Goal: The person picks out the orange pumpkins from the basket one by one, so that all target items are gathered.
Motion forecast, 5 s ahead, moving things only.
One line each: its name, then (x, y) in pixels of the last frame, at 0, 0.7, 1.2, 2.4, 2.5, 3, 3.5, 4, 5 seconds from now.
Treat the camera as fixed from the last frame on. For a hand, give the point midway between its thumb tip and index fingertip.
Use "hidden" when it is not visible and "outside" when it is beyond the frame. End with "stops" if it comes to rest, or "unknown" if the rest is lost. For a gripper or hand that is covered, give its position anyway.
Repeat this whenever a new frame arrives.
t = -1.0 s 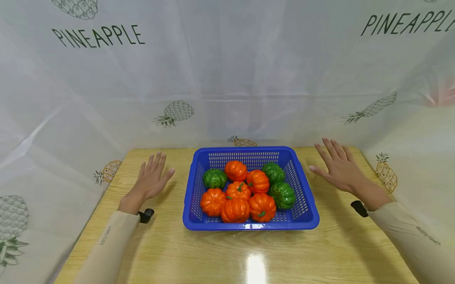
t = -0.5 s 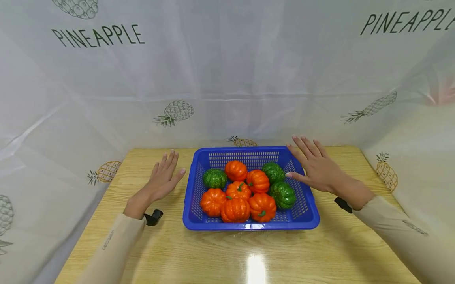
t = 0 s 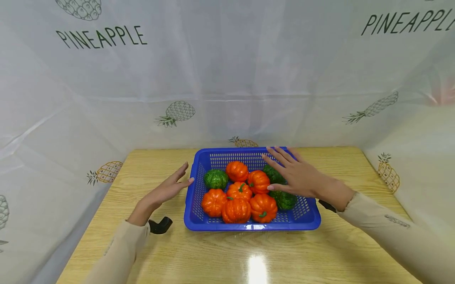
orange pumpkin: (259, 182) (259, 182) (258, 183) (267, 170) (271, 167) (286, 162) (305, 156) (317, 156) (313, 163)
left hand: (189, 171) (193, 180) stops
right hand: (267, 173) (258, 183) (258, 184) (271, 170) (276, 168) (293, 163) (316, 157) (326, 155) (322, 164)

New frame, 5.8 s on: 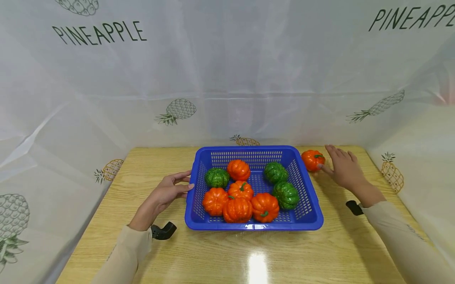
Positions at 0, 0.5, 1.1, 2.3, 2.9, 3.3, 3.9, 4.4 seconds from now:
orange pumpkin: (265, 207) (265, 207) (265, 207) (266, 209) (269, 202) (280, 184) (302, 170) (318, 163)
right hand: (327, 157) (293, 168) (270, 205) (268, 209) (275, 201) (288, 183) (316, 170) (333, 166)

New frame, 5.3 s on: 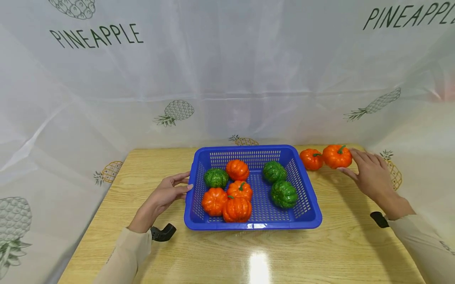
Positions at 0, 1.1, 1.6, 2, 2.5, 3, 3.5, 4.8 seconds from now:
right hand: (349, 161) (348, 164) (347, 162) (346, 154) (303, 153) (263, 166) (241, 176) (237, 171)

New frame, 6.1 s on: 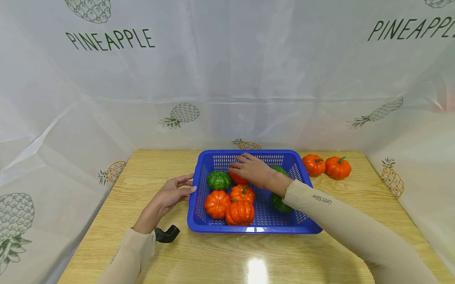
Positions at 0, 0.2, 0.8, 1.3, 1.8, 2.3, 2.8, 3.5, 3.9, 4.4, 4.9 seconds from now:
orange pumpkin: (240, 175) (240, 174) (245, 172) (256, 168) (279, 168) (310, 165) (335, 166) (366, 167) stops
right hand: (241, 176) (243, 175) (246, 173) (259, 169) (286, 169) (319, 166) (344, 168) (376, 169) stops

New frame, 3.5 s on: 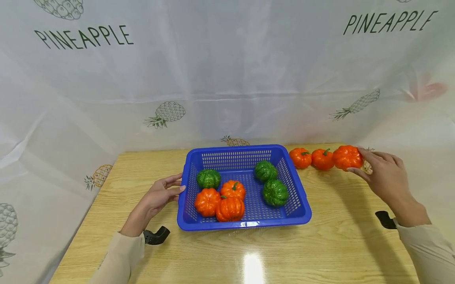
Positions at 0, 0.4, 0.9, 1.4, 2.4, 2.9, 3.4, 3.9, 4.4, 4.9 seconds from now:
right hand: (357, 159) (363, 160) (360, 161) (361, 158) (358, 160) (341, 152) (288, 165) (253, 189) (236, 211) (230, 217)

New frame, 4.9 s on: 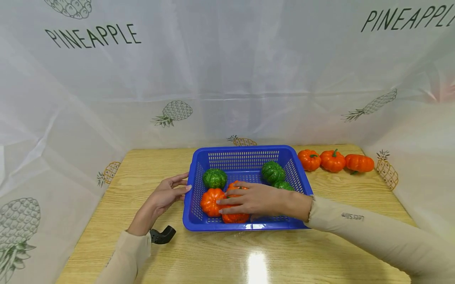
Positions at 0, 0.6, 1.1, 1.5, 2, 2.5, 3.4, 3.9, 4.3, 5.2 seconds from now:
orange pumpkin: (236, 211) (238, 207) (261, 189) (286, 176) (313, 166) (329, 164) (325, 176) (319, 177) stops
right hand: (235, 218) (238, 211) (263, 193) (289, 177) (319, 167) (337, 167) (329, 178) (324, 178) (322, 176) (321, 170)

